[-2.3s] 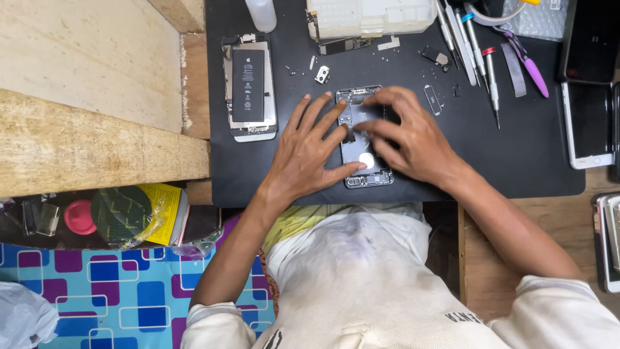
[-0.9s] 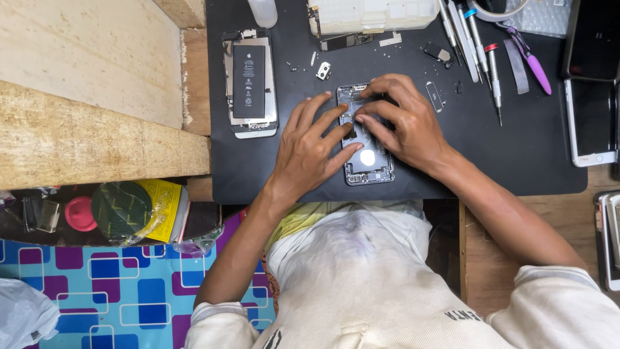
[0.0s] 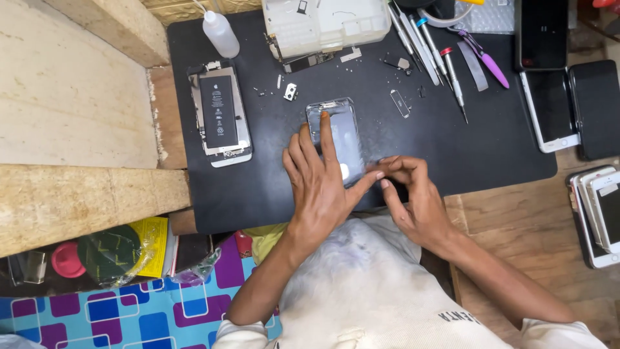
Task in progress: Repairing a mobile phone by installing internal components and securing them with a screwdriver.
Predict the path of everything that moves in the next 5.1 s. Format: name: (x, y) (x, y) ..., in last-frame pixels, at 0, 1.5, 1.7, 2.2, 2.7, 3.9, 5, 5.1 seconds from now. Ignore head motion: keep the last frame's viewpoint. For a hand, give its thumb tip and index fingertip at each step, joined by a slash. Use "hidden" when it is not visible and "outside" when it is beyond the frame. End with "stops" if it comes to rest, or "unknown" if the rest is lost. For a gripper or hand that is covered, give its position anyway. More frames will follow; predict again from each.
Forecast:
left hand: (383, 175)/(323, 115) (323, 168)/(320, 127) (323, 164)/(315, 125) (327, 164)/(311, 124) (326, 163)/(310, 122) (327, 164)/(311, 124) (327, 165)/(316, 127) (327, 165)/(315, 128)
right hand: (382, 184)/(389, 171) (372, 162)/(372, 102) (420, 102)/(429, 70) (439, 76)/(436, 65) (408, 67)/(408, 55) (430, 105)/(434, 88) (412, 111)/(402, 86) (406, 117)/(395, 86)

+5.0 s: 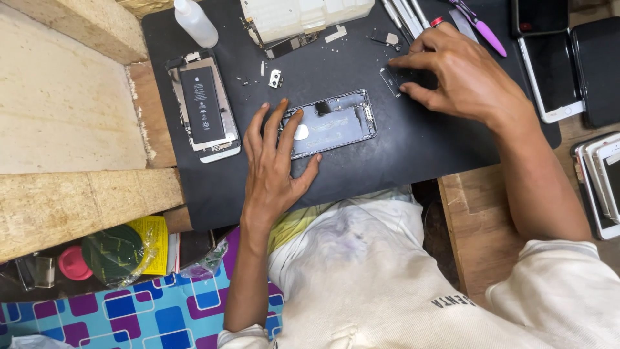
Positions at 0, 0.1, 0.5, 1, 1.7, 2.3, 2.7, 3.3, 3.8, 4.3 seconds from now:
small thin metal bracket: (390, 81) (390, 82) (394, 83) (361, 119) stops
left hand: (318, 152)/(302, 113) (317, 152)/(301, 114) (317, 152)/(300, 114) (356, 157)/(348, 127) (361, 147)/(355, 128) (363, 146)/(355, 128) (362, 147)/(356, 128) (363, 146)/(357, 127) (366, 148)/(362, 124) (367, 148)/(362, 125)
right hand: (403, 88)/(392, 62) (397, 95)/(384, 63) (397, 93)/(397, 74) (365, 119)/(361, 109) (363, 118)/(359, 109) (360, 118)/(359, 107) (361, 116)/(358, 106) (367, 121)/(364, 109) (379, 113)/(376, 104) (379, 138)/(375, 127)

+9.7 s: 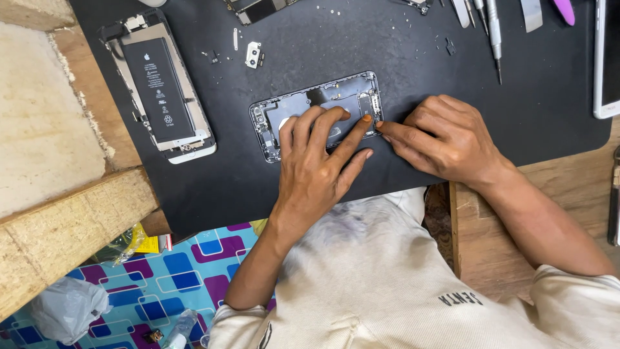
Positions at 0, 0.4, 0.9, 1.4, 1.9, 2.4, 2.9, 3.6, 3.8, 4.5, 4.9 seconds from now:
red-capped silver screwdriver: (494, 31) (494, 31) (494, 31) (517, 11) (507, 8) (503, 16) (499, 15) (492, 24) (497, 22) (496, 14) (497, 14)
right hand: (388, 130)/(382, 129) (387, 133)/(378, 136) (512, 38)/(513, 34) (516, 24)/(520, 28) (466, 18)/outside (483, 17)/outside (486, 13)/outside (469, 28)/outside (474, 23)/outside (478, 13)/outside (477, 13)/outside

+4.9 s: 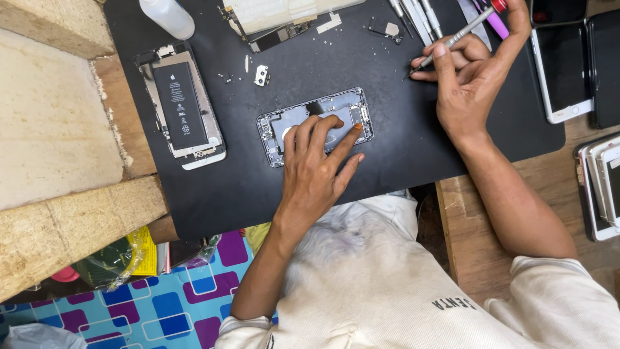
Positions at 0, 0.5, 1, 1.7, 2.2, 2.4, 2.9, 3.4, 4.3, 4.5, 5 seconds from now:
red-capped silver screwdriver: (454, 41) (413, 110) (392, 130) (388, 130) (382, 137) (380, 142) (379, 143) (384, 137) (453, 60) (454, 54) (454, 53)
right hand: (439, 41)/(507, 3) (399, 111)/(454, 82) (377, 134)/(421, 105) (376, 135)/(414, 106) (371, 141)/(394, 126) (373, 146)/(394, 135) (368, 145)/(391, 136) (366, 139)/(394, 125) (439, 57)/(507, 26) (441, 51)/(507, 24) (440, 49)/(508, 23)

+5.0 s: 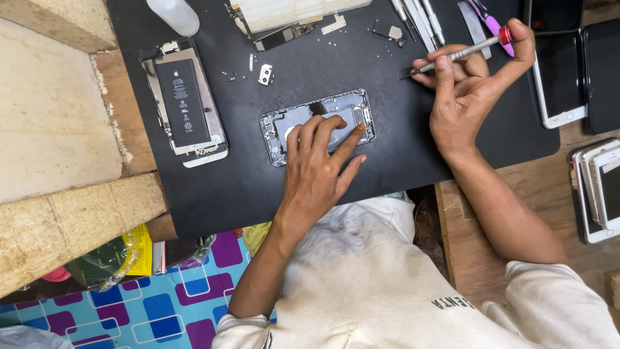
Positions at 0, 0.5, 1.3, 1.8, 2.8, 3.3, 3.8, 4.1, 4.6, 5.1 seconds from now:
red-capped silver screwdriver: (456, 56) (452, 58) (401, 106) (400, 106) (415, 103) (437, 78) (441, 79) (420, 114) (405, 127) (396, 131)
right hand: (443, 52)/(510, 28) (438, 53)/(501, 25) (382, 112)/(428, 73) (381, 114)/(426, 75) (396, 106)/(451, 70) (419, 78)/(469, 60) (423, 80)/(478, 60) (406, 111)/(463, 96) (390, 130)/(437, 109) (380, 135)/(423, 119)

